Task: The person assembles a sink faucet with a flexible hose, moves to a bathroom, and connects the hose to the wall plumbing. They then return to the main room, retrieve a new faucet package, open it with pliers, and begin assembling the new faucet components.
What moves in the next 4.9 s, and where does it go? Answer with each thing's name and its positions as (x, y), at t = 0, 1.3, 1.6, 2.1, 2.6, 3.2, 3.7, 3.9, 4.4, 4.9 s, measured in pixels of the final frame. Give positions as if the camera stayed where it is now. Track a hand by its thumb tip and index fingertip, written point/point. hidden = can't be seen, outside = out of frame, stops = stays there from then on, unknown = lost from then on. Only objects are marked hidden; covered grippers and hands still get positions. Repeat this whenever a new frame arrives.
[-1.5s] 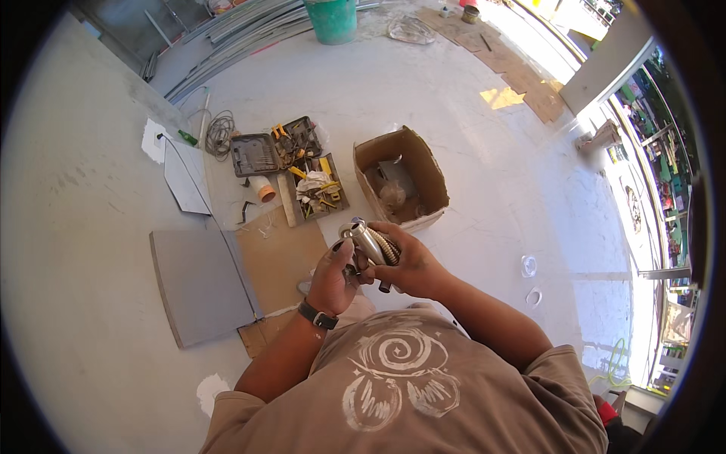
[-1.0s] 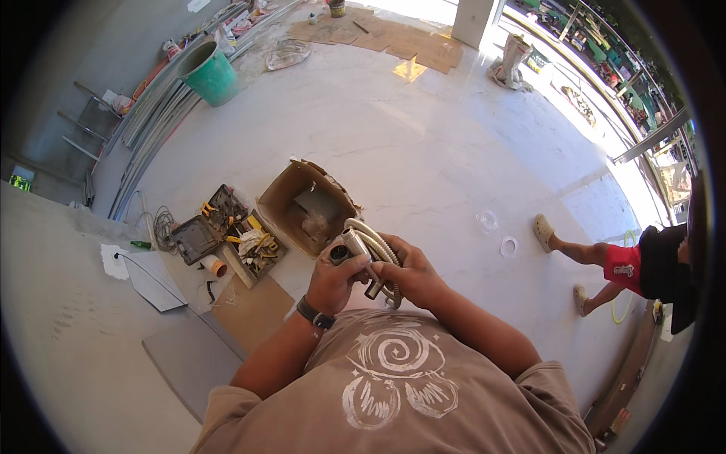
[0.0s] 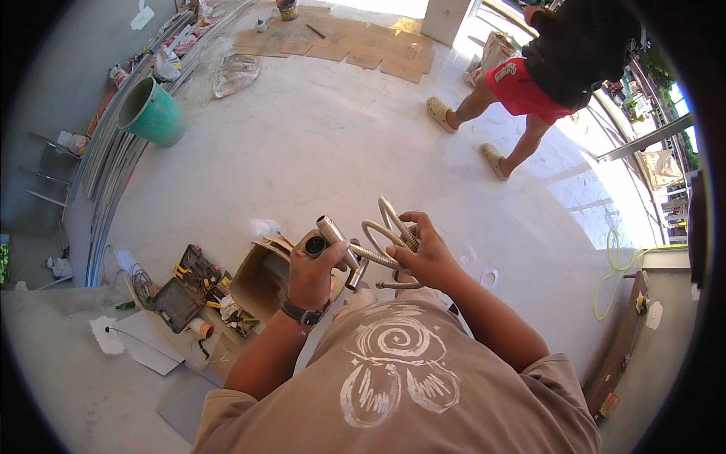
steel T-shaped sprayer head: (341, 246) (255, 120) (241, 127) (182, 89) (142, 103) (202, 140) (204, 150) (215, 144) (213, 145) (223, 144)
flexible metal hose: (388, 238) (286, 106) (236, 107) (195, 103) (186, 101) (207, 118) (213, 131) (219, 134) (218, 132) (228, 132)
short cylindrical steel sprayer holder: (315, 245) (236, 133) (227, 139) (162, 101) (116, 119) (187, 154) (193, 159) (201, 154) (198, 157) (208, 157)
left hand: (340, 244)/(341, 244) (255, 118)/(254, 118) (245, 126)/(243, 128) (171, 89)/(175, 93) (126, 110)/(130, 111) (195, 138)/(196, 143) (189, 157)/(200, 146) (199, 148)/(213, 140) (196, 146)/(208, 144) (210, 142)/(220, 142)
right hand: (391, 246)/(401, 227) (278, 87)/(275, 92) (232, 96)/(238, 95) (184, 90)/(186, 96) (211, 98)/(211, 110) (198, 111)/(194, 116) (193, 119)/(202, 128) (200, 123)/(208, 130) (204, 121)/(214, 128) (219, 119)/(221, 123)

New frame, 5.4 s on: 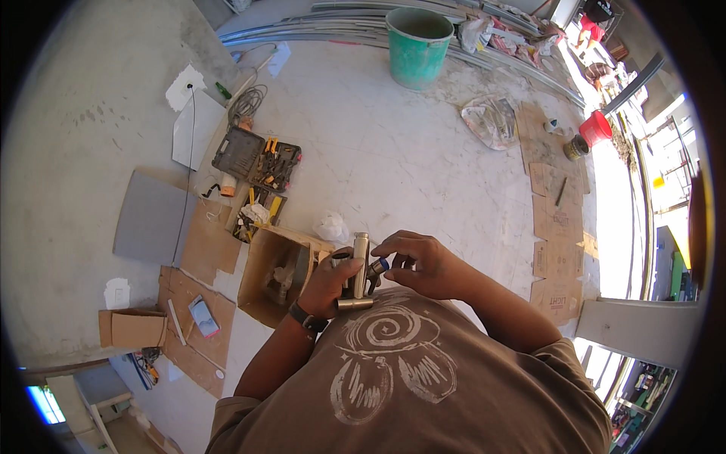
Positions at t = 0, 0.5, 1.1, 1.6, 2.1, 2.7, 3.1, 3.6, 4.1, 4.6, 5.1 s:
steel T-shaped sprayer head: (360, 272) (360, 275) (354, 279) (348, 303) (354, 294) (397, 241) (396, 230) (401, 215) (455, 195) (511, 199) (490, 139)
flexible metal hose: (374, 278) (374, 282) (367, 286) (363, 292) (363, 287) (364, 280) (369, 277) (376, 272) (430, 251) (474, 234) (458, 152)
short cylindrical steel sprayer holder: (340, 260) (341, 262) (335, 267) (334, 268) (333, 270) (334, 270) (340, 267) (343, 257) (399, 231) (449, 199) (434, 135)
small blue plastic cap: (383, 264) (387, 271) (380, 275) (258, 242) hidden hidden hidden hidden hidden hidden hidden
left hand: (356, 260)/(366, 255) (355, 263)/(366, 259) (347, 270)/(360, 263) (343, 279)/(357, 271) (347, 271)/(358, 265) (353, 281)/(354, 270) (362, 273)/(365, 268) (372, 258)/(367, 253) (426, 238)/(421, 227) (478, 215)/(467, 201) (463, 147)/(452, 142)
right hand: (383, 273)/(378, 255) (391, 280)/(377, 261) (387, 283)/(377, 271) (304, 257)/(277, 234) (386, 278)/(357, 267) (388, 268)/(378, 247) (385, 258)/(379, 235) (391, 237)/(385, 218) (476, 216)/(442, 185) (543, 193)/(534, 161) (524, 130)/(522, 117)

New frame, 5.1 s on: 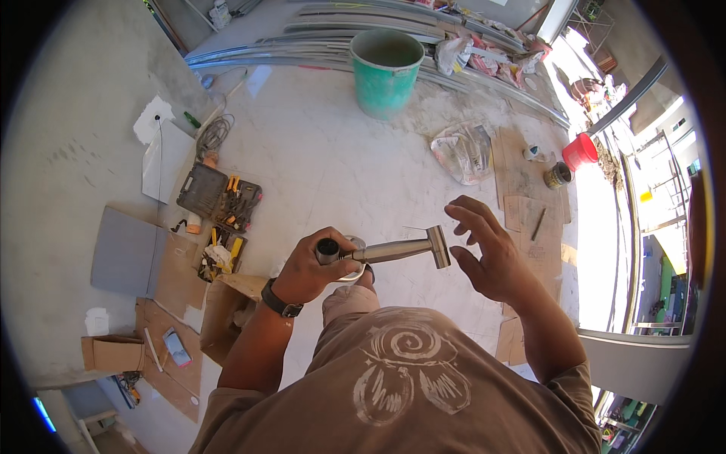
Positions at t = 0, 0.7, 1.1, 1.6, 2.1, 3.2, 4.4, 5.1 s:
steel T-shaped sprayer head: (403, 249) (328, 93) (317, 35) (280, 10) outside (214, 2) outside (153, 23)
flexible metal hose: (355, 270) (295, 111) (294, 52) (272, 27) hidden hidden hidden (165, 19)
short cylindrical steel sprayer holder: (327, 250) (279, 110) (278, 53) (262, 28) (240, 14) (204, 5) outside (154, 20)
left hand: (360, 266)/(352, 253) (300, 111)/(297, 110) (294, 49)/(293, 53) (273, 22)/(275, 25) (247, 10)/(245, 13) outside/(210, 4) outside (157, 16)/(156, 18)
right hand: (445, 246)/(449, 222) (359, 92)/(339, 67) (325, 24)/(329, 31) outside/(283, 3) outside (221, 2)/(220, 1) (199, 2)/(199, 3) (160, 22)/(159, 24)

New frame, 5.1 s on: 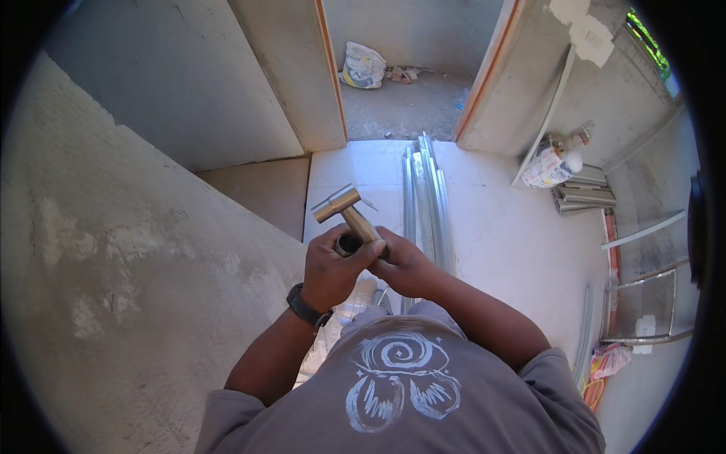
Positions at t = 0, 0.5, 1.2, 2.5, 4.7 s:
steel T-shaped sprayer head: (353, 216) outside (100, 69) (186, 141) hidden
flexible metal hose: (382, 294) (214, 95) (200, 105) (180, 136) (118, 149)
short cylindrical steel sprayer holder: (347, 244) (127, 40) (113, 111) hidden hidden
left hand: (379, 243)/(374, 235) outside (126, 70)/(111, 83) (187, 134)/(181, 143) unknown
right hand: (365, 264)/(363, 250) (346, 196)/(345, 199) (272, 109)/(276, 111) (83, 187)/(88, 230) (148, 187)/(151, 186)

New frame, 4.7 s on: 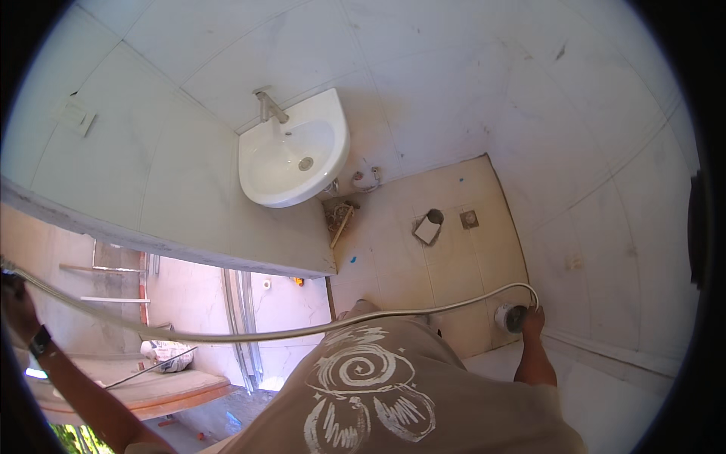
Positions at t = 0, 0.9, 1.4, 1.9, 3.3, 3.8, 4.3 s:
steel T-shaped sprayer head: hidden (254, 156) (269, 157) (260, 167) (368, 217) (367, 199) (372, 195)
flexible metal hose: (284, 334) (388, 185) (386, 178) (379, 137) (384, 198) (384, 204) (388, 215)
short cylindrical steel sprayer holder: hidden (268, 173) (286, 166) (302, 160) (302, 160) hidden hidden
right hand: (532, 303)/(531, 306) (577, 209)/(573, 224) (556, 153)/(555, 167) (516, 101)/(524, 119) (392, 178)/(389, 181) (376, 196)/(377, 202) (380, 194)/(380, 197)

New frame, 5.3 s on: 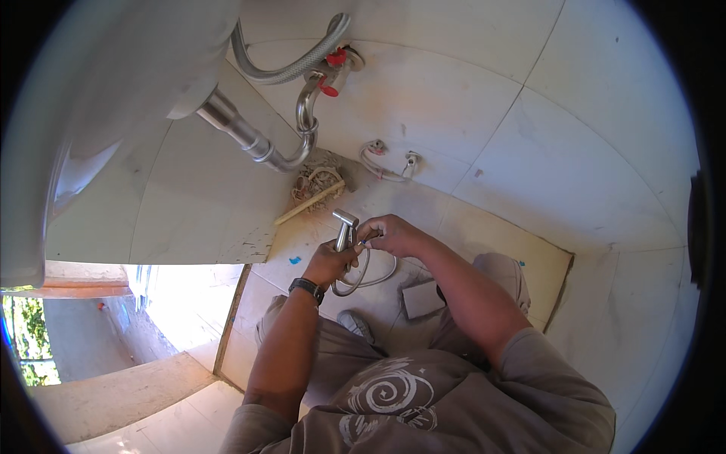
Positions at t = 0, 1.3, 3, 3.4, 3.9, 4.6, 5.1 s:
steel T-shaped sprayer head: (344, 230) (343, 234) (345, 227) (344, 221) (345, 213) (347, 207) (345, 207)
flexible metal hose: (365, 279) (364, 281) (368, 229) (372, 218) (376, 210) stops
left hand: (361, 248)/(356, 253) (359, 250)/(354, 256) (363, 253)/(352, 250) (364, 239)/(355, 239) (367, 229)/(358, 230) stops
right hand: (365, 247)/(361, 240) (359, 248)/(357, 243) (409, 173)/(407, 164) (409, 163)/(411, 154) (410, 162)/(414, 158) stops

